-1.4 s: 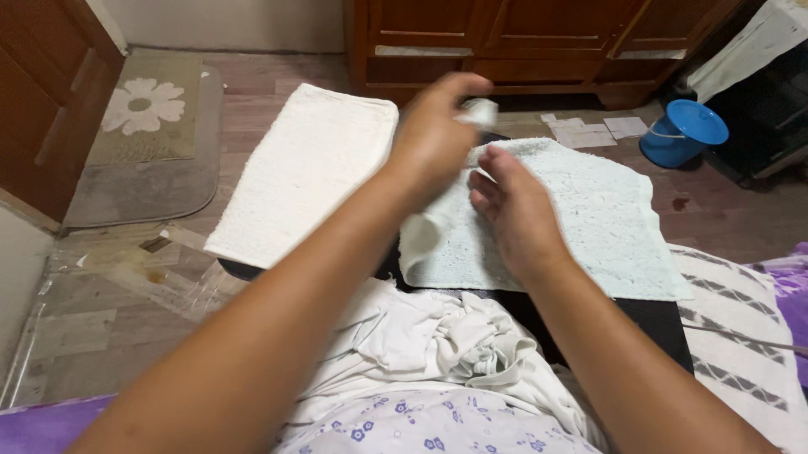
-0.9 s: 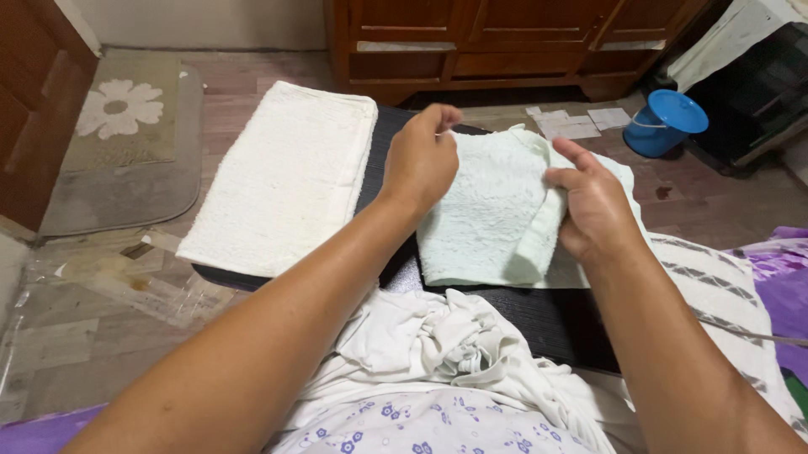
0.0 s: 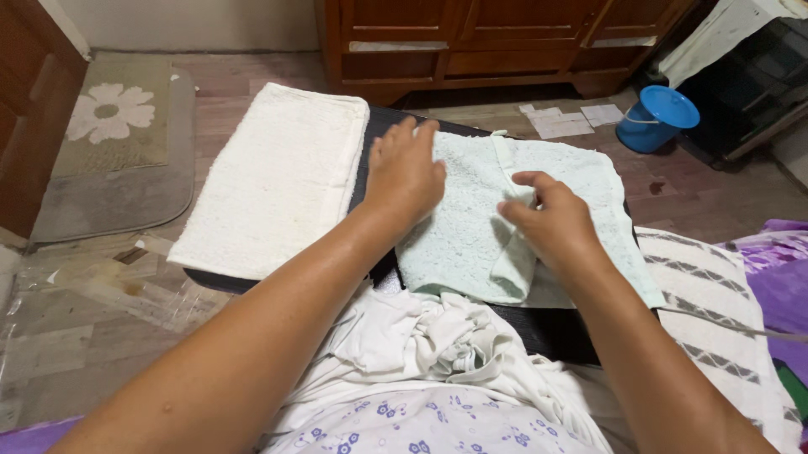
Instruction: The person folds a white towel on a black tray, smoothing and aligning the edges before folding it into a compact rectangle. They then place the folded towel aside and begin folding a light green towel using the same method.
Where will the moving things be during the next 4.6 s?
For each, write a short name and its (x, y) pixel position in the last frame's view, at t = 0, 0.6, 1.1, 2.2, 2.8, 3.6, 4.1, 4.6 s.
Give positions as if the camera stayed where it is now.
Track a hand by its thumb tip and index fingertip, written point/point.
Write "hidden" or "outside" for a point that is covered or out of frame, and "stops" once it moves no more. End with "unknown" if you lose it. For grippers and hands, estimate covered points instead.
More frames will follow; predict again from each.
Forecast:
left hand: (435, 166)/(431, 117) (438, 153)/(438, 153) (447, 156)/(437, 130) (440, 169)/(434, 139) (446, 124)/(448, 107) (432, 144)/(432, 129) (445, 135)/(452, 119) (425, 128)/(426, 123)
right hand: (506, 210)/(515, 185) (521, 201)/(506, 192) (513, 173)/(529, 146) (504, 157)/(504, 142) (504, 165)/(503, 159) (507, 172)/(509, 145) (519, 180)/(499, 134) (505, 171)/(505, 130)

